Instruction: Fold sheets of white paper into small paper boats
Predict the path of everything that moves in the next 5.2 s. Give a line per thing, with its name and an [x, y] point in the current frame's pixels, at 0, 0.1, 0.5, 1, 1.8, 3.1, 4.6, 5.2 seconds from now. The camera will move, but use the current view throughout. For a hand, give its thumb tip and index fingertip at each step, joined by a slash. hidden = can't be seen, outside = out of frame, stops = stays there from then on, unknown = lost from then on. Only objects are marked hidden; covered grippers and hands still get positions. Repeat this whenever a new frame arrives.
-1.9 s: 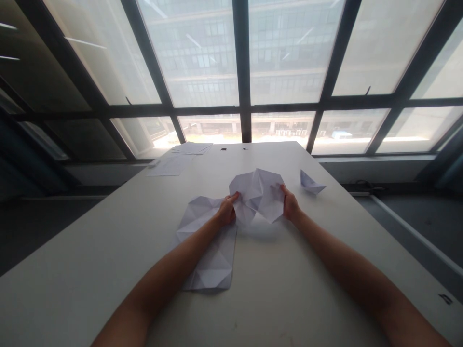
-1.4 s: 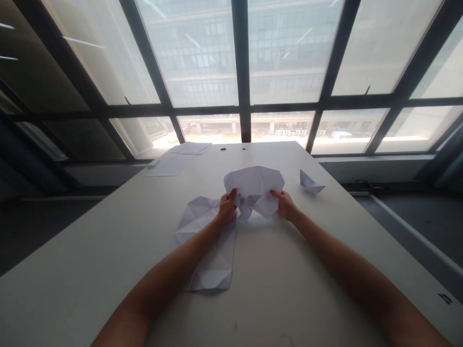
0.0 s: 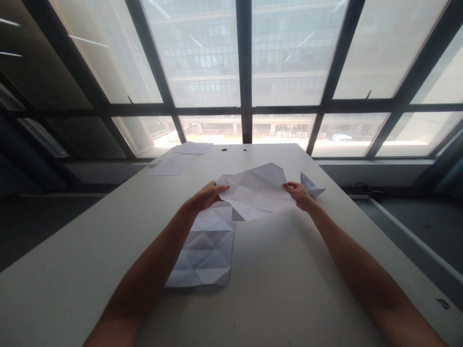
creased white paper sheet: [254, 192] [250, 189] [214, 222] [203, 248] [203, 242] [189, 228] stops
white paper boat: [312, 187] [312, 187] [312, 187] [312, 187] [312, 187] hidden [260, 202] [259, 202]
left hand: [231, 187]/[232, 186] [226, 186]/[227, 182] [173, 240]/[180, 228] [169, 282]/[178, 270] [216, 209]/[216, 200] [240, 194]/[246, 192] [257, 195]/[259, 194] [254, 194]/[255, 194]
right hand: [282, 185]/[282, 187] [279, 184]/[278, 186] [245, 186]/[245, 189] [212, 213]/[210, 199] [185, 285]/[187, 250] unknown

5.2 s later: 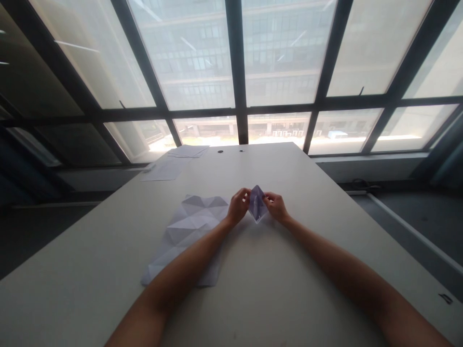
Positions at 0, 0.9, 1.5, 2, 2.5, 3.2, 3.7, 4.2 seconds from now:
white paper boat: [257, 203] [250, 205] [265, 192] [264, 187] [254, 203] [256, 207] [261, 206] [257, 200]
left hand: [251, 195]/[252, 196] [244, 189]/[249, 192] [258, 205]/[256, 207] [247, 193]/[248, 197] [252, 194]/[255, 191] [256, 198]/[257, 203] [249, 191]/[251, 198] [243, 188]/[246, 193]
right hand: [262, 197]/[258, 196] [259, 204]/[254, 200] [274, 194]/[274, 182] [276, 193]/[276, 185] [264, 201]/[259, 196] [261, 200]/[260, 202] [280, 188]/[276, 192] [269, 191]/[269, 183]

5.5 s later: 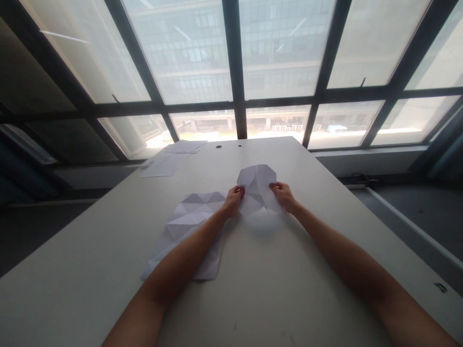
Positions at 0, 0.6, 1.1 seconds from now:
right hand: [270, 185]/[267, 187] [270, 184]/[268, 187] [278, 179]/[276, 182]

